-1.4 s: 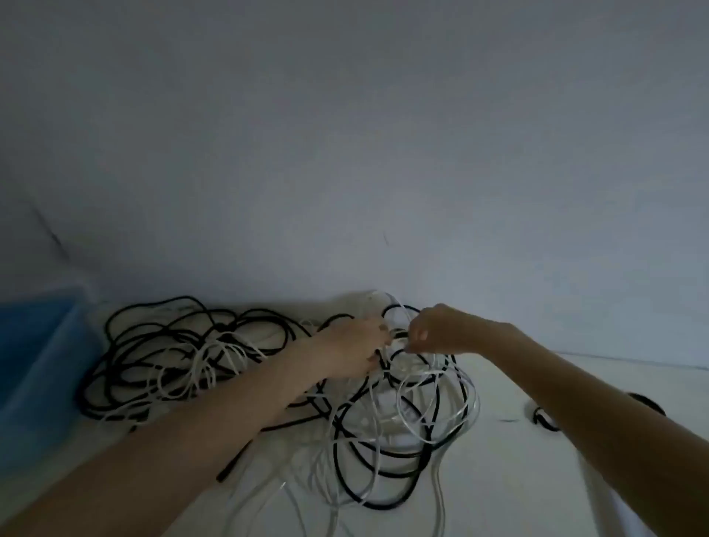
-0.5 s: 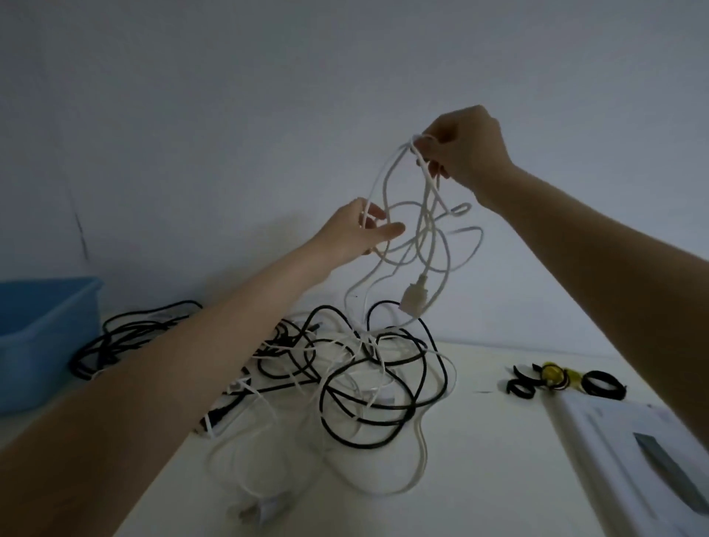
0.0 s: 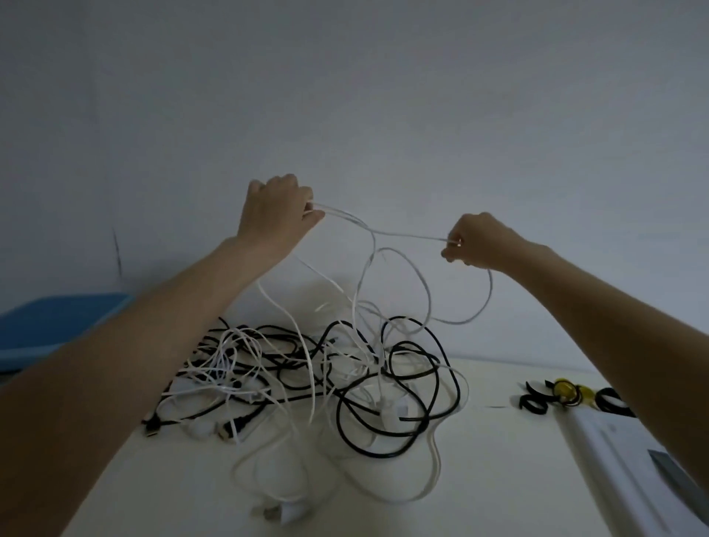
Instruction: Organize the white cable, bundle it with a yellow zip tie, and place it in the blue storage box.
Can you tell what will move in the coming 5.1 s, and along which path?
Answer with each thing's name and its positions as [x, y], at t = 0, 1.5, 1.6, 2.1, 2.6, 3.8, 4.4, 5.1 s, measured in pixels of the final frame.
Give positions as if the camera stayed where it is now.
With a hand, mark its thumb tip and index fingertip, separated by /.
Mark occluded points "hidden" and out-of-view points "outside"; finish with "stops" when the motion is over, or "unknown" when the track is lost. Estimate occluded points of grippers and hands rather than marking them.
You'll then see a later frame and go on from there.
white extension cable with socket end: [371, 255] [418, 267] [419, 282] [376, 318] [343, 287] [373, 326] [357, 310] [343, 303]
left hand: [324, 202]/[304, 203] [442, 293]/[431, 300] [437, 281]/[468, 313] [396, 268]/[399, 275] [364, 212]/[366, 211] [389, 288]/[402, 303] [380, 265]/[397, 282] [347, 249]/[353, 256]
right hand: [445, 252]/[452, 258] [445, 182]/[440, 186] [445, 194]/[439, 198] [404, 256]/[403, 269] [401, 288]/[413, 309] [386, 302]/[405, 303] [408, 255]/[405, 260] [378, 315]/[379, 322]

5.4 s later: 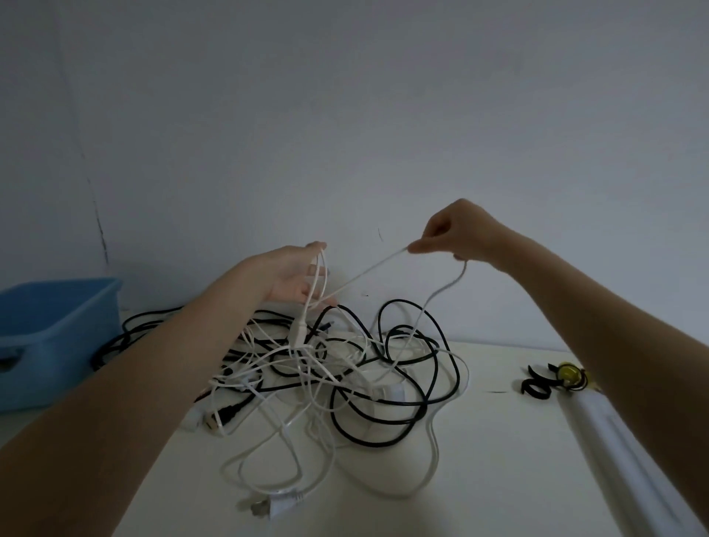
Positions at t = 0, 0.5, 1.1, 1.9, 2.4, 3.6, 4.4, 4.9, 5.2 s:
white extension cable with socket end: [321, 293] [370, 274] [316, 250] [340, 201] [381, 281] [381, 260] [382, 241] [354, 223] [338, 267]
left hand: [329, 246]/[331, 253] [400, 212]/[435, 216] [323, 190]/[328, 181] [337, 205]/[340, 229] [394, 256]/[388, 268] [380, 221]/[378, 234] [365, 198]/[360, 210] [348, 170]/[354, 173] [359, 235]/[360, 228]
right hand: [406, 250]/[424, 252] [403, 232]/[412, 263] [394, 266]/[426, 278] [461, 67]/[462, 149] [454, 196]/[470, 189] [387, 237]/[391, 237] [399, 222]/[396, 227] [402, 261]/[396, 291] [367, 270]/[374, 285]

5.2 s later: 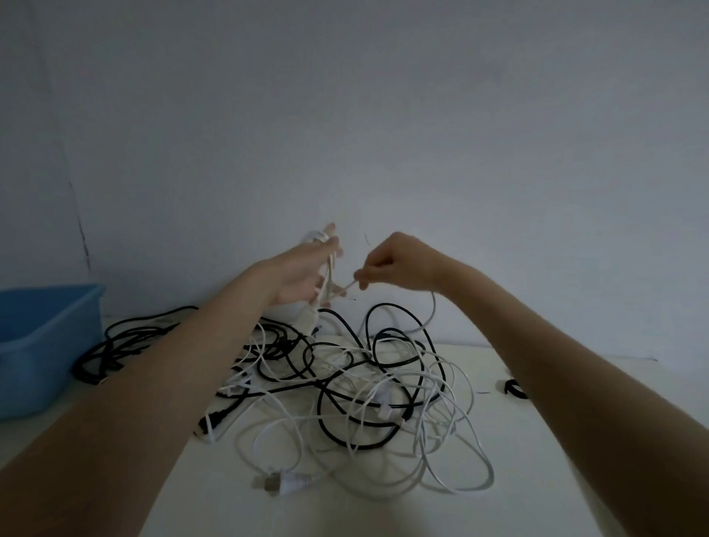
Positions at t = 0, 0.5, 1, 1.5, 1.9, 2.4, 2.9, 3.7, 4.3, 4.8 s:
white extension cable with socket end: [323, 271] [347, 301] [320, 260] [304, 293] [315, 290] [332, 242] [354, 315] [390, 298] [492, 325] [486, 341]
left hand: [344, 240]/[346, 233] [379, 274]/[403, 293] [350, 225]/[340, 203] [332, 307]/[334, 270] [350, 275]/[367, 295] [367, 211]/[363, 188] [396, 333]/[426, 326] [395, 254]/[390, 277] [486, 290]/[488, 302] [487, 306]/[490, 320]
right hand: [352, 273]/[359, 288] [404, 252]/[407, 256] [371, 329]/[368, 336] [380, 210]/[392, 206] [413, 164]/[410, 197] [367, 302]/[370, 322] [384, 283]/[382, 283] [389, 258]/[397, 277] [530, 308]/[527, 320] [552, 363]/[541, 364]

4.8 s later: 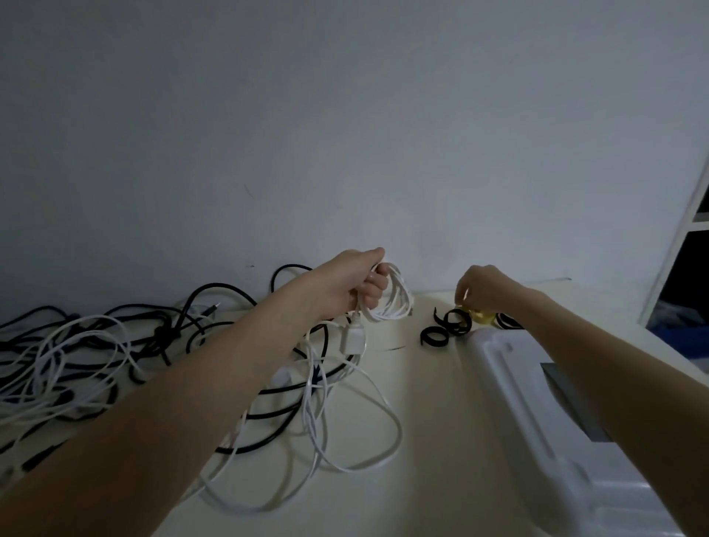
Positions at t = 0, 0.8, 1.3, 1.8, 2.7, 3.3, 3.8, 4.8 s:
white extension cable with socket end: [383, 295] [333, 288] [366, 300] [383, 299] [346, 281] [332, 281] [337, 297] [322, 300]
yellow cable tie: [465, 299] [352, 251] [454, 285] [456, 329] stops
yellow cable tie: [483, 318] [483, 318] [483, 318] [478, 316] [367, 272] [345, 244] [323, 231] [340, 275]
left hand: [384, 253]/[383, 269] [354, 242]/[341, 260] [377, 264]/[380, 278] [399, 267]/[402, 280] [361, 257]/[359, 264] [345, 265]/[343, 266] [341, 266]/[339, 278] [335, 241]/[323, 287]
right hand: [467, 302]/[457, 304] [354, 223]/[346, 232] [459, 286]/[458, 289] [490, 315]/[500, 323] [367, 258]/[366, 270] [364, 236]/[366, 246] [343, 232]/[335, 245] [328, 275]/[348, 266]

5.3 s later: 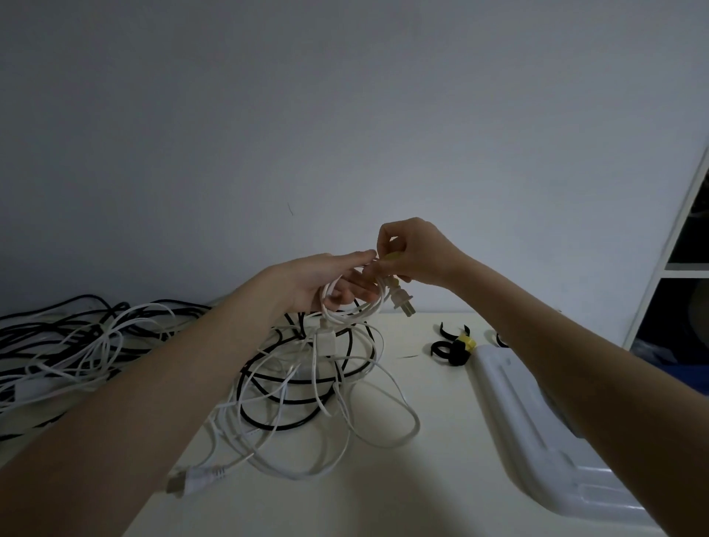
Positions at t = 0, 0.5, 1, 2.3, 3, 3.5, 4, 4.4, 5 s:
white extension cable with socket end: [356, 299] [355, 309] [359, 320] [376, 304] [371, 295] [356, 291] [358, 296] [368, 299] [365, 280]
yellow cable tie: [390, 259] [376, 283] [394, 276] [394, 262] [383, 274] [363, 274] [371, 247] [384, 263] [379, 254]
left hand: [377, 253]/[376, 285] [379, 276]/[377, 292] [386, 295]/[382, 307] [383, 267]/[389, 268] [381, 269]/[381, 265] [359, 262]/[359, 259] [359, 268]/[364, 267] [376, 275]/[376, 271] [377, 256]/[371, 250]
right hand: [365, 273]/[386, 262] [367, 284]/[376, 279] [390, 280]/[392, 277] [399, 249]/[400, 243] [395, 268]/[399, 270] [372, 283]/[358, 251] [359, 257]/[361, 265] [379, 261]/[385, 260] [370, 259]/[367, 269]

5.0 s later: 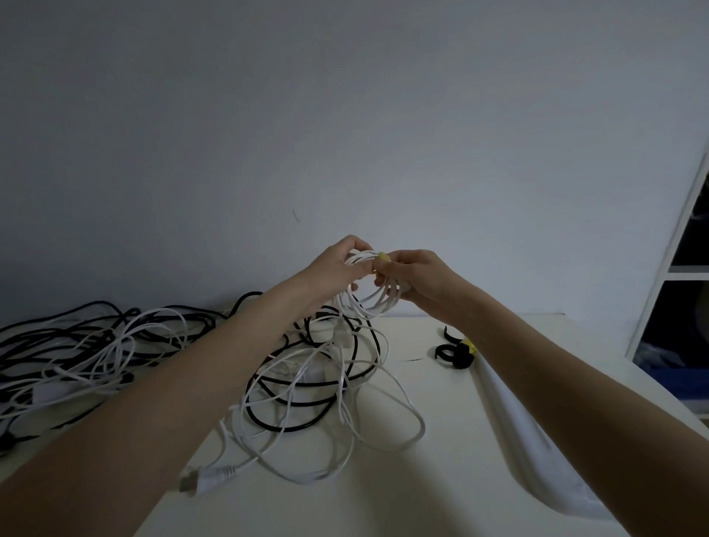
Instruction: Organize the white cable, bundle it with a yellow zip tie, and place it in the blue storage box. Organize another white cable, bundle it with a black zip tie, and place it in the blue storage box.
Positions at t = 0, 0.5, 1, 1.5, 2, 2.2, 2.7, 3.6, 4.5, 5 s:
white extension cable with socket end: [370, 285] [285, 250] outside outside outside outside hidden hidden hidden hidden
white power cable with plug: [340, 410] [340, 410] [340, 410] [340, 410] [340, 410] [340, 410] [340, 410] [337, 377] [302, 217] [357, 235]
yellow cable tie: [383, 259] [293, 220] outside outside hidden hidden hidden hidden hidden hidden
left hand: [381, 260]/[376, 255] [285, 231]/[291, 215] outside outside outside outside [41, 265]/[64, 265] [275, 334]/[279, 333] [143, 161]/[166, 145] [333, 190]/[341, 192]
right hand: [375, 264]/[372, 273] [285, 239]/[287, 226] outside outside outside outside [70, 273]/[84, 278] [349, 340]/[334, 318] [427, 144]/[416, 131] [349, 68]/[344, 70]

